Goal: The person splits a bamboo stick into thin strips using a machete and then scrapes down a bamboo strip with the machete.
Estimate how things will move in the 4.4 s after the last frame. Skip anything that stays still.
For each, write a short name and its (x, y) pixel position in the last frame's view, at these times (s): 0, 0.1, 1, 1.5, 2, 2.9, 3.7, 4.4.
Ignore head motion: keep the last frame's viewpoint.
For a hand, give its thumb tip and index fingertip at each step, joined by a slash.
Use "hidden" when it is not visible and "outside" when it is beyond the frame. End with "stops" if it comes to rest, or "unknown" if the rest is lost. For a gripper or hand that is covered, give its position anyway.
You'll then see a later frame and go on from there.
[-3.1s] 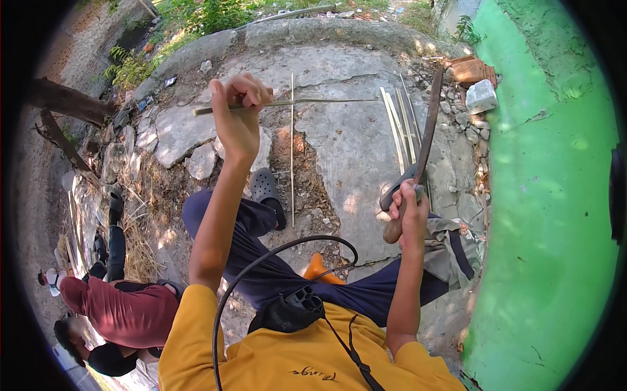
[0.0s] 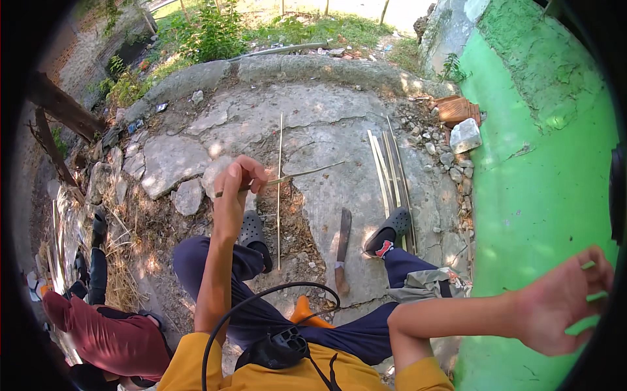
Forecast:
machete with a dark blade: (343, 249) (343, 249) (344, 251) (362, 234) (374, 225) (360, 242) (363, 240) (343, 231)
thin bamboo strip: (286, 177) (279, 186) (289, 170) (293, 161) (313, 185) (283, 255) (293, 206) (324, 224)
left hand: (231, 164)/(260, 177) (249, 183)/(267, 176) (261, 175)/(261, 173) (261, 150)/(274, 148) (248, 165)/(278, 180) (224, 294)/(230, 275) (241, 207)/(236, 196) (266, 226)/(265, 200)
right hand: (568, 267)/(577, 232) (432, 207)/(436, 193) (335, 272)/(350, 271) (350, 240)/(347, 250) (354, 243)/(350, 250) (349, 268)/(348, 274) (351, 269)/(349, 274) (345, 287)/(340, 276)

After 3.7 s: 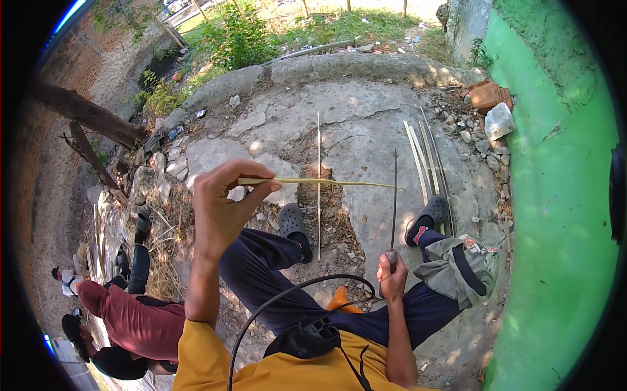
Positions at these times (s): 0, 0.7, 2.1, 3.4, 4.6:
machete with a dark blade: (394, 223) (373, 213) (373, 198) (318, 223) (349, 227)
thin bamboo strip: (318, 181) (345, 194) (377, 185) (352, 206) (374, 190)
left hand: (273, 184)/(268, 174) (294, 197)/(291, 172) (277, 135)/(307, 182) (251, 237)/(280, 261) (342, 237)/(349, 246)
right hand: (383, 253)/(383, 260) (374, 267)/(372, 258) (395, 267)/(378, 268) (359, 276)/(357, 277) (368, 250)/(379, 252)

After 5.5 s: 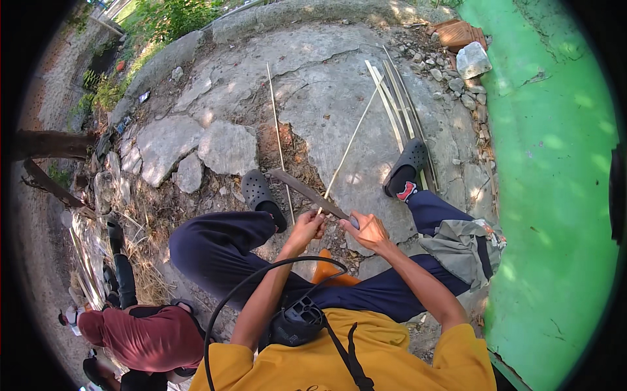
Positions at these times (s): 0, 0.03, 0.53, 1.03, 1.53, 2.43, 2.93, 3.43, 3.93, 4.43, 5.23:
machete with a dark blade: (318, 200) (318, 199) (314, 196) (337, 176) (316, 195) (340, 172) (317, 193) (315, 193) (331, 182) (328, 178) (341, 171)
thin bamboo strip: (348, 149) (348, 149) (351, 149) (352, 154) (349, 153) (351, 160) (352, 149) (352, 147) (357, 150) (352, 152) (361, 153)
left hand: (323, 210)/(329, 214) (323, 210)/(328, 213) (322, 211)/(329, 212) (325, 210)/(323, 206) (320, 208)/(320, 207) (324, 217)/(324, 217) (324, 208)/(324, 218) (323, 209)/(320, 219) (327, 213)/(322, 222) (326, 212)/(322, 221) (327, 220)/(322, 227)
right hand: (342, 220)/(355, 222) (343, 220)/(355, 222) (338, 216)/(350, 218) (355, 201)/(359, 210) (338, 216)/(350, 218) (355, 196)/(367, 202) (346, 218)/(351, 208) (342, 217)/(345, 209) (353, 206)/(354, 199) (351, 201)/(353, 195) (360, 194)/(362, 189)

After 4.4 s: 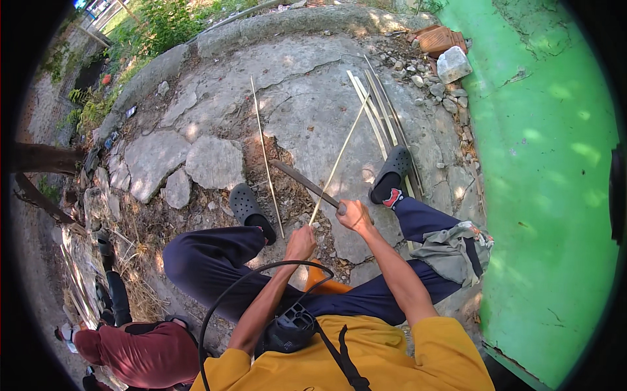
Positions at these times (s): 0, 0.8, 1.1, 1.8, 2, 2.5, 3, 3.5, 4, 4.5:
machete with a dark blade: (315, 189) (327, 181) (313, 191) (313, 190) (307, 198) (309, 199) (310, 199) (307, 201) (306, 202) (312, 195)

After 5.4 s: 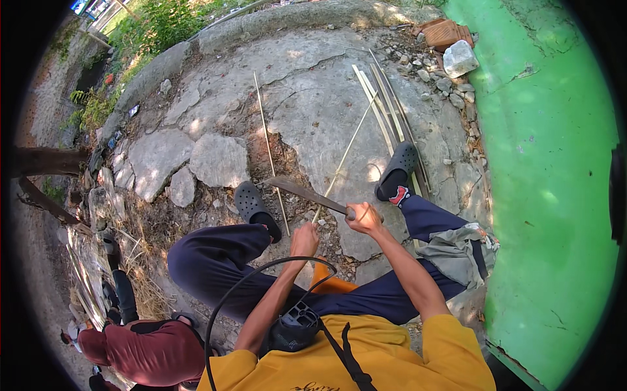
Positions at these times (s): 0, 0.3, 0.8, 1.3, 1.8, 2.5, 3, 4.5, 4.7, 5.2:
machete with a dark blade: (316, 198) (330, 177) (322, 193) (315, 204) (317, 205) (312, 209) (312, 208) (322, 196) (319, 193) (313, 201)
left hand: (314, 222)/(313, 229) (314, 221)/(309, 228) (317, 216)/(324, 226) stops
right hand: (349, 213)/(350, 206) (355, 195)/(357, 191) (351, 215)/(357, 211) (348, 226)/(351, 215) (344, 230)/(351, 221) (336, 234)/(344, 226) (339, 231)/(343, 222) (346, 221)/(350, 216) (341, 221)/(345, 216) (341, 224)/(345, 219)

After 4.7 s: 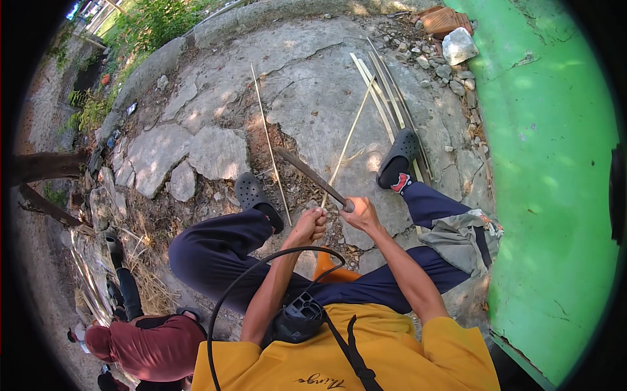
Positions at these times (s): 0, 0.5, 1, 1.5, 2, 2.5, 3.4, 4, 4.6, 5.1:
machete with a dark blade: (318, 181) (313, 189) (321, 185) (316, 191) (326, 176) (333, 166) (327, 164) (316, 174) stops
thin bamboo strip: (346, 147) (346, 144) (348, 142) (344, 145) (347, 141) (347, 145) (343, 142) (339, 141) (334, 147) (330, 150)
left hand: (318, 205)/(321, 211) (321, 207)/(323, 212) (325, 205)/(328, 210) (323, 203)/(326, 208) (326, 204)/(328, 208) (327, 204)/(329, 211) (324, 206)/(325, 213) (322, 205)/(324, 213) (317, 209)/(319, 216) (311, 219)/(313, 225)
right hand: (341, 208)/(346, 203) (342, 212)/(346, 206) (347, 211)/(352, 207) (347, 212)/(353, 207) (349, 203)/(353, 199) (352, 195)/(358, 192) (348, 192)/(353, 187) (342, 198)/(347, 192) (344, 192)/(349, 186) (343, 194)/(348, 187)

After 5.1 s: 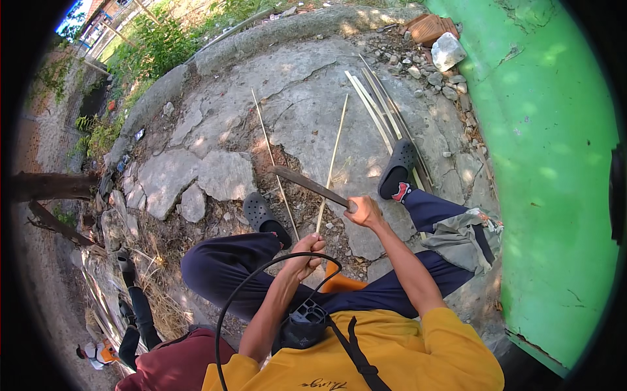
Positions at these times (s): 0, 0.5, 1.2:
machete with a dark blade: (320, 190) (320, 159) (287, 142)
thin bamboo strip: (331, 166) (315, 172) (240, 149)
left hand: (317, 232)/(320, 237) (297, 231)/(284, 213) (127, 134)/(168, 145)
right hand: (348, 207)/(352, 200) (338, 184)/(344, 181) (299, 158)/(312, 174)

